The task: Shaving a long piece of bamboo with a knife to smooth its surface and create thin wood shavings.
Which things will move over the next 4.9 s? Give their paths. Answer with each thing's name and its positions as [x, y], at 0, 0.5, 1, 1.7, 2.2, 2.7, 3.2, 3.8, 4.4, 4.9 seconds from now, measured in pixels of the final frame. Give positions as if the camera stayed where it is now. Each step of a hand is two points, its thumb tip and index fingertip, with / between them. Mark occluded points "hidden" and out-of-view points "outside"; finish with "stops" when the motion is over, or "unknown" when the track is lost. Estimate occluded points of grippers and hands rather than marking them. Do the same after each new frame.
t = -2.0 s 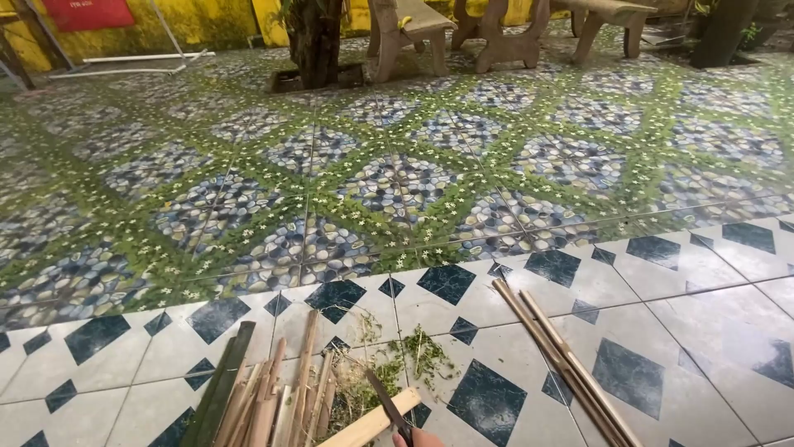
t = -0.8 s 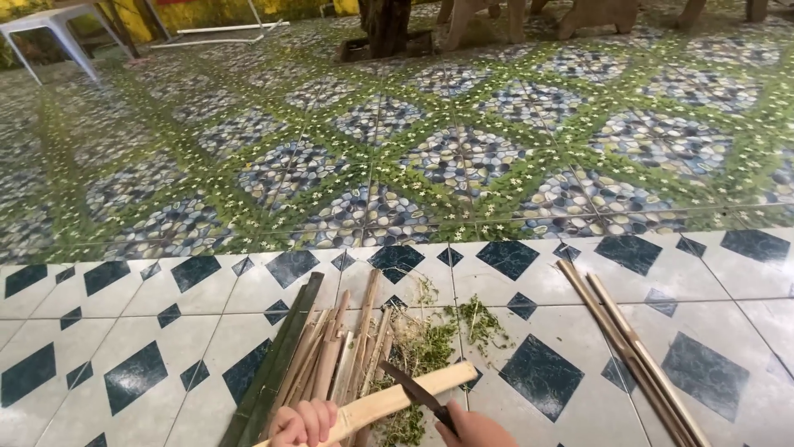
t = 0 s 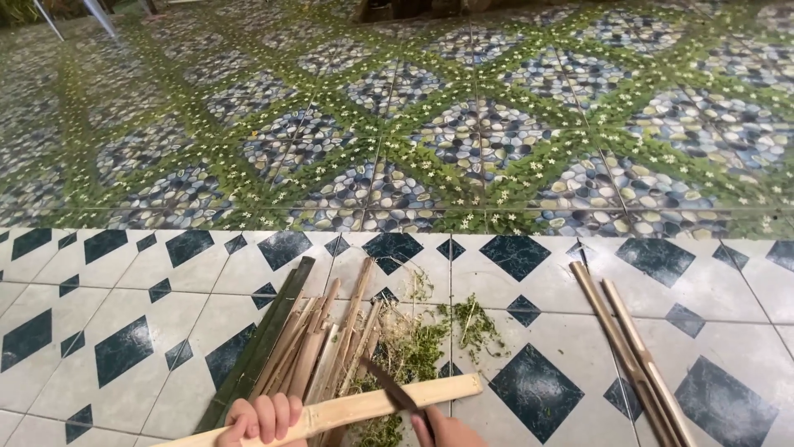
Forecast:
long pale bamboo strip: [292, 425] [259, 437] [254, 443] outside [272, 443] [282, 446] outside outside outside outside
dark-bladed knife: [402, 397] [407, 399] [405, 390] [398, 393] [359, 418] [351, 431] stops
left hand: [248, 415]/[253, 435] [246, 420]/[247, 442] [249, 424]/outside [249, 429]/outside [263, 427]/[272, 444] [272, 430]/outside [273, 436]/outside [289, 435]/outside [292, 435]/outside [300, 438]/outside
right hand: [410, 415]/[422, 427] [408, 409]/[416, 437] [410, 414]/[426, 444] [397, 422]/outside outside outside outside outside outside outside

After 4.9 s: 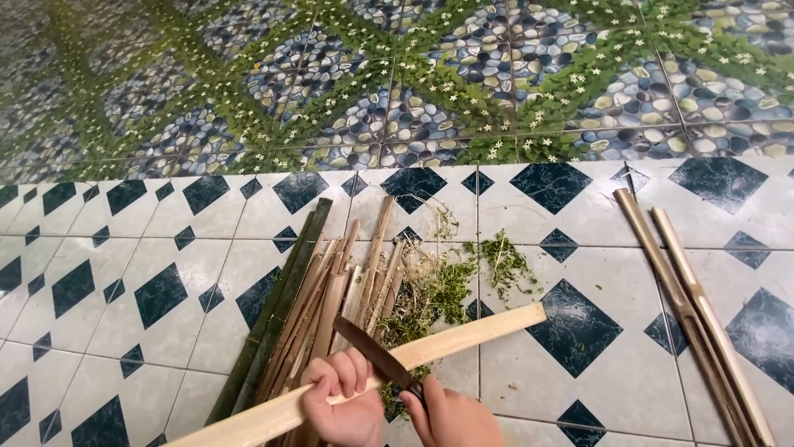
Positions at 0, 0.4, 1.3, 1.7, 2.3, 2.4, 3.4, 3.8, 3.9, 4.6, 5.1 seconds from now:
long pale bamboo strip: [337, 397] [339, 408] [326, 406] [312, 404] [309, 402] [309, 398] [315, 407] [319, 407] [319, 406] [312, 406] [305, 401]
dark-bladed knife: [387, 364] [419, 336] [400, 354] [396, 363] [390, 366] [383, 367] [415, 342] [390, 359] [400, 352] [412, 353] [383, 375]
left hand: [330, 381]/[337, 399] [330, 393]/[337, 411] [319, 386]/[329, 409] [300, 385]/[312, 406] [295, 382]/[310, 404] [296, 378]/[311, 401] [305, 391]/[317, 406] [311, 396]/[320, 407] [315, 396]/[319, 407] [307, 389]/[314, 407] [291, 384]/[304, 403]
right hand: [404, 392]/[431, 403] [425, 378]/[451, 390] [414, 378]/[436, 406] [411, 390]/[427, 412] [410, 386]/[432, 413] [405, 389]/[430, 415] [425, 366]/[444, 400] [414, 383]/[435, 412] [421, 372]/[446, 407] [421, 379]/[437, 408] [399, 397]/[425, 417]

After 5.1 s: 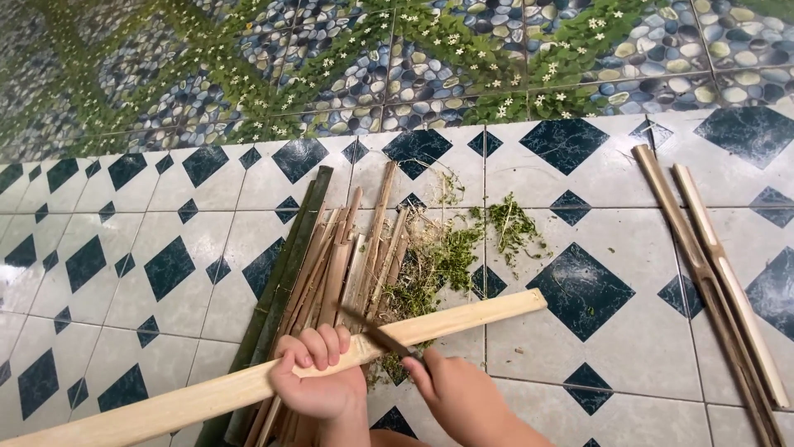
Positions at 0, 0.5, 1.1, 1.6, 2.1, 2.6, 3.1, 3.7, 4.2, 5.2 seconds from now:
long pale bamboo strip: [308, 370] [306, 370] [311, 367] [316, 363] [320, 367] [328, 364] [330, 370] [340, 369] [342, 367] [340, 362]
dark-bladed knife: [388, 343] [389, 347] [397, 337] [398, 334] [409, 316] [406, 315] [401, 323] [411, 311] [406, 315] [409, 309]
left hand: [293, 353]/[307, 371] [291, 354]/[308, 372] [298, 349]/[312, 367] [304, 346]/[316, 364] [304, 350]/[319, 367] [312, 351]/[329, 364] [315, 353]/[329, 369] [326, 350]/[337, 367] stops
right hand: [405, 364]/[431, 383] [405, 365]/[428, 380] [412, 356]/[432, 376] [411, 359]/[438, 374] [419, 344]/[435, 367] [416, 346]/[438, 363] [417, 346]/[439, 365] [421, 339]/[448, 354] stops

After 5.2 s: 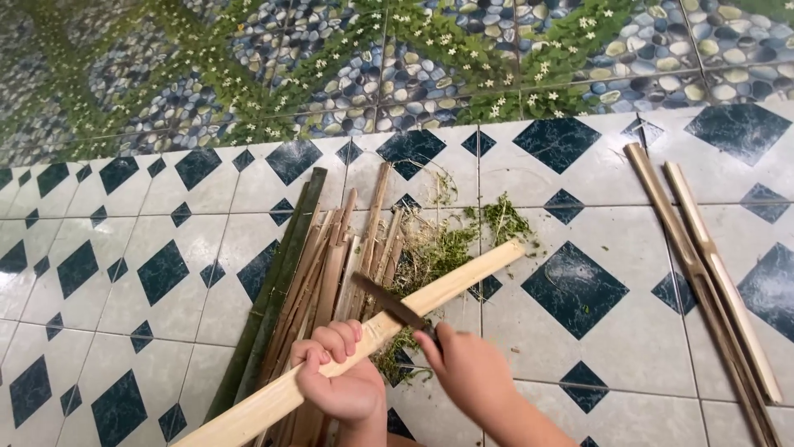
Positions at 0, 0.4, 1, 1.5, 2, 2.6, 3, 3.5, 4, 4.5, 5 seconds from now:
long pale bamboo strip: [331, 368] [329, 370] [322, 372] [315, 375] [313, 373] [313, 373] [313, 372] [308, 370] [281, 373] [263, 377] [255, 384]
dark-bladed knife: [402, 310] [402, 311] [408, 310] [423, 301] [416, 306] [418, 303] [419, 304] [425, 299] [441, 293] [422, 312] [430, 298]
left hand: [318, 352]/[327, 369] [316, 355]/[324, 374] [309, 358]/[318, 372] [304, 359]/[315, 375] [302, 357]/[311, 373] [301, 356]/[311, 374] [302, 355]/[312, 373] [298, 353]/[306, 370] [265, 359]/[278, 376] [246, 364]/[263, 379] [244, 370]/[254, 389]
right hand: [414, 340]/[442, 357] [422, 330]/[439, 351] [425, 328]/[443, 354] [430, 324]/[452, 353] [428, 330]/[454, 353] [427, 329]/[451, 352] [428, 329]/[451, 352] [441, 319]/[458, 341] [447, 318]/[463, 347] [434, 330]/[456, 358] [438, 321]/[456, 349]

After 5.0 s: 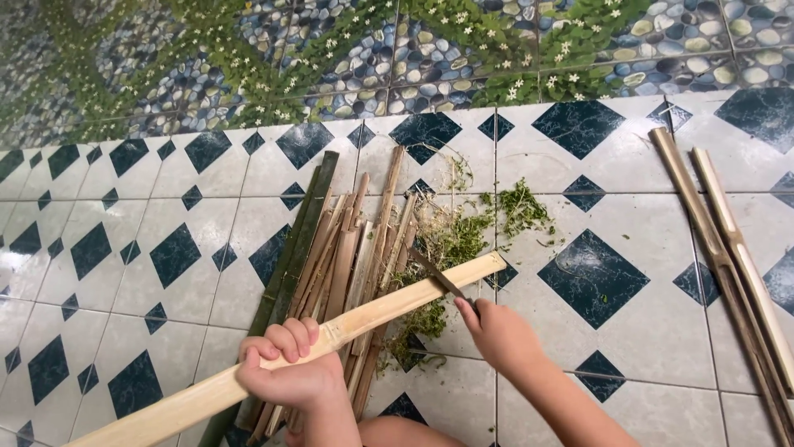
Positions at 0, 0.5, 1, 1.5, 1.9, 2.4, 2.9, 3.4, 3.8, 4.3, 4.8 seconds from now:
dark-bladed knife: [445, 282] [442, 288] [435, 292] [450, 276] [434, 291] [460, 284] [452, 287] [436, 297] [452, 286] [439, 296] [438, 296]
right hand: [454, 304]/[471, 333] [454, 303]/[473, 334] [446, 308]/[468, 340] [457, 301]/[474, 330] [446, 308]/[469, 339] [463, 302]/[489, 330] [459, 307]/[478, 336] [447, 315]/[473, 342] [458, 303]/[480, 334] [447, 316]/[474, 340] [447, 316]/[473, 339]

